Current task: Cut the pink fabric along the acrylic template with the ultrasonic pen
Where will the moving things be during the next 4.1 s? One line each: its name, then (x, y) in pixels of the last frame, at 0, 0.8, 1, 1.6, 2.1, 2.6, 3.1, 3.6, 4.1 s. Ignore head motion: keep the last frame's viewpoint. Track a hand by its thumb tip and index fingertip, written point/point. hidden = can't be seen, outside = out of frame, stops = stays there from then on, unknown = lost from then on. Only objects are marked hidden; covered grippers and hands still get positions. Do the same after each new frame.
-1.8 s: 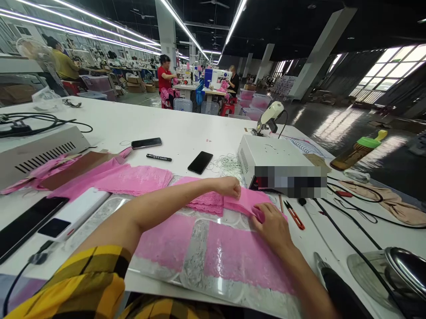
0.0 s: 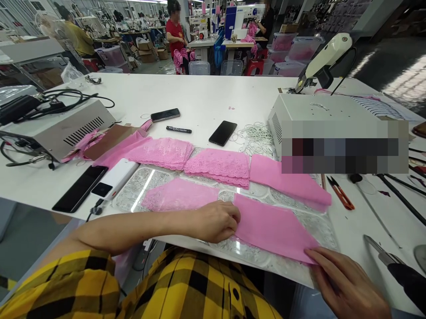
plain pink fabric panel: (273, 229) (270, 222) (265, 220) (184, 200) (190, 205) (190, 205) (185, 206) (187, 206) (185, 191)
left hand: (232, 232)/(229, 237) (234, 219)/(232, 226) (233, 220)/(231, 227) (198, 170)/(205, 194) (178, 196)/(183, 193) (169, 199)/(184, 189) (164, 199)/(179, 184) (159, 199)/(178, 182) (183, 235)/(198, 222)
right hand: (314, 262)/(304, 251) (263, 235)/(256, 227) (300, 245)/(289, 236) (198, 189)/(188, 189) (218, 201)/(219, 201) (213, 216)/(215, 220) (206, 216)/(207, 220) (217, 196)/(216, 194) (214, 220)/(205, 216)

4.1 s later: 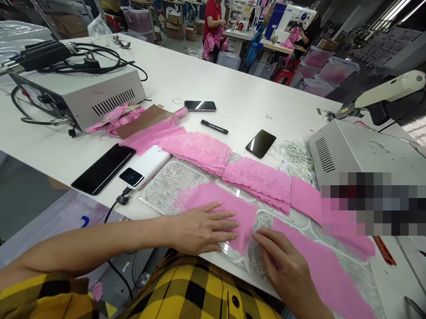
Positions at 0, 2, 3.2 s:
left hand: (222, 251)/(237, 238) (320, 288)/(342, 282) (327, 293)/(346, 285)

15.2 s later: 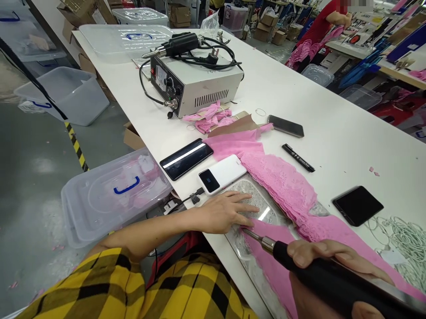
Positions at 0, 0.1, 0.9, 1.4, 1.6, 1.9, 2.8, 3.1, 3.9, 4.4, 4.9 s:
black ultrasonic pen with metal tip: (336, 284) (337, 284) (361, 286) (354, 271) (352, 269) (353, 268) (351, 275) (359, 279) outside outside outside
left hand: (233, 219)/(251, 227) (233, 219)/(251, 227) (227, 214)/(245, 226) (230, 216)/(245, 225) (233, 217)/(246, 225) (232, 217)/(246, 225) (229, 213)/(241, 226) (231, 212)/(240, 225) (275, 258)/(283, 249) stops
right hand: (363, 299)/(344, 261) (363, 302)/(345, 263) (374, 294)/(361, 268) (357, 274)/(349, 252) (355, 273)/(344, 250) (350, 266)/(342, 252) (354, 273)/(344, 253) (354, 268)/(349, 253) outside/(422, 280) (425, 297)/(420, 278) (414, 285)/(413, 278)

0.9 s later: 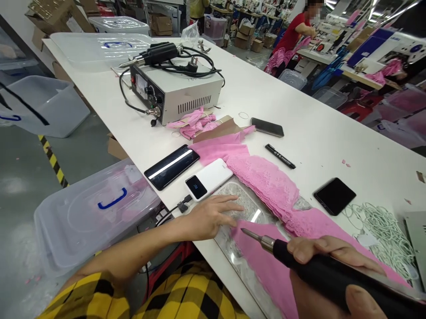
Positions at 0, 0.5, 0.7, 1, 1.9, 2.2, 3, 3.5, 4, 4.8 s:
black ultrasonic pen with metal tip: (336, 276) (330, 263) (329, 261) (329, 261) (327, 267) (334, 271) (423, 304) (416, 299) (414, 296) (395, 292)
left hand: (217, 219)/(235, 229) (220, 221)/(236, 229) (223, 222)/(236, 229) (222, 222)/(236, 229) (218, 218)/(231, 230) (220, 217)/(231, 230) (265, 258)/(273, 248) (266, 259)/(273, 248) (266, 259)/(272, 247) (239, 246)/(248, 239)
right hand: (347, 283)/(335, 259) (334, 265)/(325, 245) (331, 265)/(321, 244) (326, 259)/(320, 245) (330, 265)/(320, 247) (329, 260)/(324, 246) (394, 278)/(388, 261) (391, 277)/(386, 260) (381, 268)/(380, 261) (374, 269)/(368, 260)

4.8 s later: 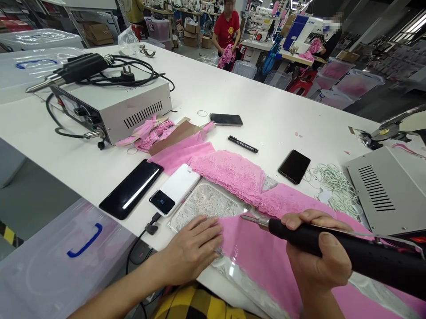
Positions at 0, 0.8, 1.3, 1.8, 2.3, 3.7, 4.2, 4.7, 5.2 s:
black ultrasonic pen with metal tip: (336, 248) (317, 245) (316, 252) (418, 290) (397, 281) outside outside outside outside
left hand: (218, 251)/(226, 240) (214, 250)/(222, 239) (213, 250)/(222, 238) (234, 253)/(246, 245) (259, 273)/(265, 248) (252, 267)/(264, 248) (251, 265)/(265, 248) stops
right hand: (320, 233)/(315, 225) (307, 235)/(303, 226) (291, 232)/(288, 224) (398, 275)/(385, 254) (368, 259)/(364, 242) (400, 276)/(394, 265) outside outside outside

